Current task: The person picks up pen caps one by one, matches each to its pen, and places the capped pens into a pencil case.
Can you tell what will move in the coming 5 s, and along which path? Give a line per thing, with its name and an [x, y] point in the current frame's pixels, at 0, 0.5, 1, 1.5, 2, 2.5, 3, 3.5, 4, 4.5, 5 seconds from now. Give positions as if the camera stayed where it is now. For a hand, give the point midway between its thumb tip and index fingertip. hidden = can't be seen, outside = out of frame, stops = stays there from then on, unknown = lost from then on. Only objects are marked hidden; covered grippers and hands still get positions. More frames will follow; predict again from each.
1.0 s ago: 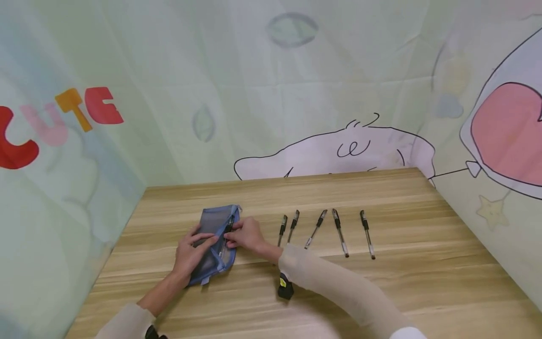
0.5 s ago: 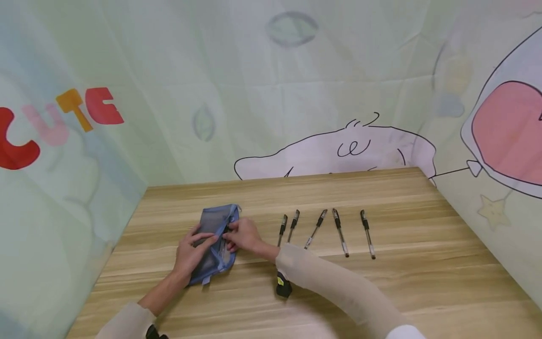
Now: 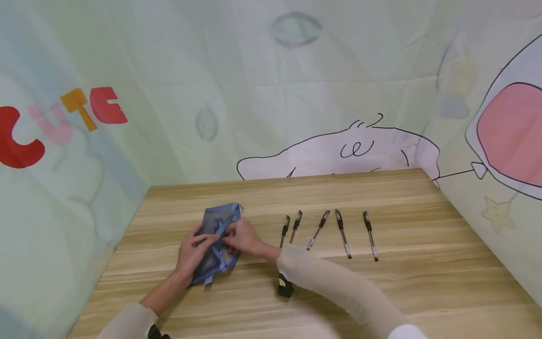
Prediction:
black capped gel pen: [283, 238] [283, 238] [283, 238] [283, 238] [283, 240] [282, 242] [267, 239] [250, 234] [231, 239] [223, 242] hidden
right hand: [216, 239] [213, 246] [226, 241] [272, 226] [273, 226] [265, 232] [256, 228] [242, 223] [224, 229] [218, 235] [245, 227]

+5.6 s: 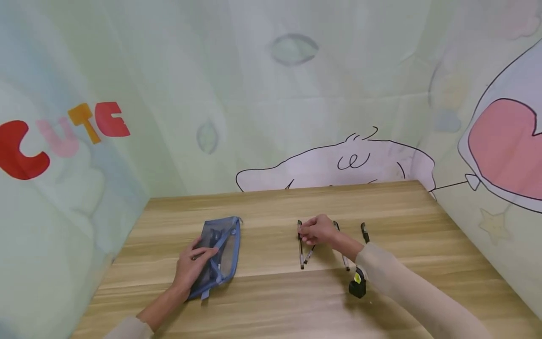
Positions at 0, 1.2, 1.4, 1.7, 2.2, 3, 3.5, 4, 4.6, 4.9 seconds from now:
black capped gel pen: [301, 245] [294, 242] [289, 240] [274, 237] [250, 239] [228, 247] [221, 249] hidden hidden hidden
black capped gel pen: [310, 252] [310, 252] [310, 252] [310, 252] [310, 252] [310, 252] [310, 252] [310, 252] [310, 252] [310, 239]
right hand: [288, 231] [280, 233] [276, 229] [264, 227] [241, 229] [223, 237] [217, 245] [228, 245] [286, 233] [308, 228]

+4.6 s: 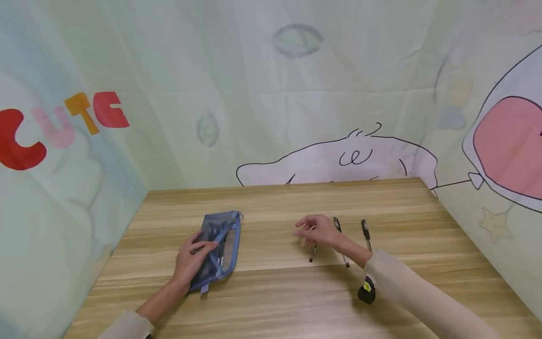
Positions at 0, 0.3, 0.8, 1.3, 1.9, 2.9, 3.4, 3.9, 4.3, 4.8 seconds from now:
black capped gel pen: [314, 249] [316, 240] [318, 239] [317, 235] [299, 232] [238, 237] [233, 240] [226, 243] [223, 243] hidden
right hand: [286, 229] [309, 224] [308, 230] [303, 223] [286, 220] [229, 226] [226, 230] [217, 237] [220, 242] [248, 235]

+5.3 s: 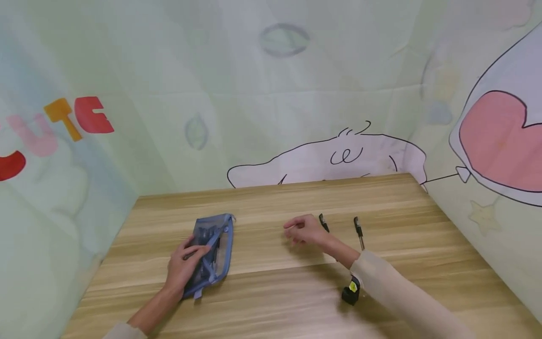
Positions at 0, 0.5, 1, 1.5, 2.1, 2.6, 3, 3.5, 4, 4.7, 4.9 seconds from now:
black capped gel pen: [327, 230] [327, 230] [327, 230] [333, 240] [331, 238] [311, 235] [276, 239] [237, 244] [227, 246] [218, 255] [216, 255]
right hand: [275, 230] [302, 222] [318, 215] [314, 227] [314, 228] [294, 222] [262, 226] [227, 231] [219, 233] [213, 245] [212, 245]

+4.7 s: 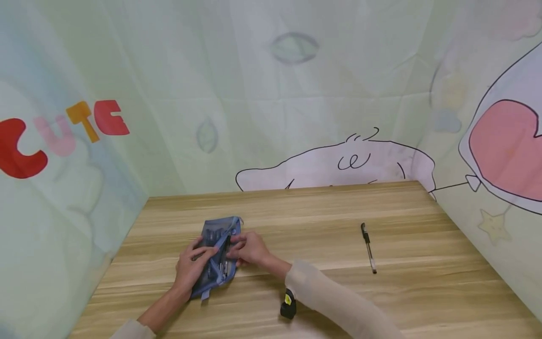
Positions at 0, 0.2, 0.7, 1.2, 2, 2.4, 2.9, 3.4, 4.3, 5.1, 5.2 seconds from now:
black capped gel pen: [368, 248] [368, 248] [368, 248] [368, 248] [368, 248] [366, 246] [367, 244] [359, 241] [275, 229] [230, 250] [228, 251]
right hand: [220, 245] [219, 246] [239, 241] [314, 230] [360, 234] [354, 235] [351, 236] [346, 231] [268, 219] [224, 239] [222, 240]

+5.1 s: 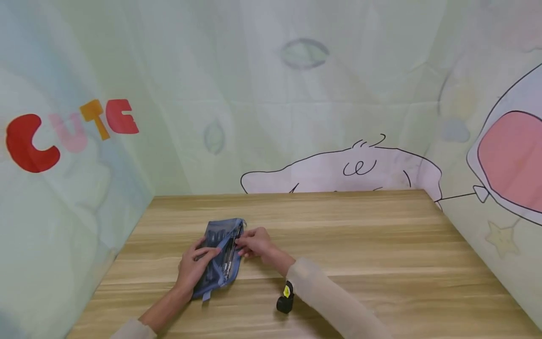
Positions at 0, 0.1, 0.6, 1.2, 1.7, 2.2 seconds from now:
right hand: [227, 239] [226, 241] [225, 243] [220, 250] [224, 250] unknown

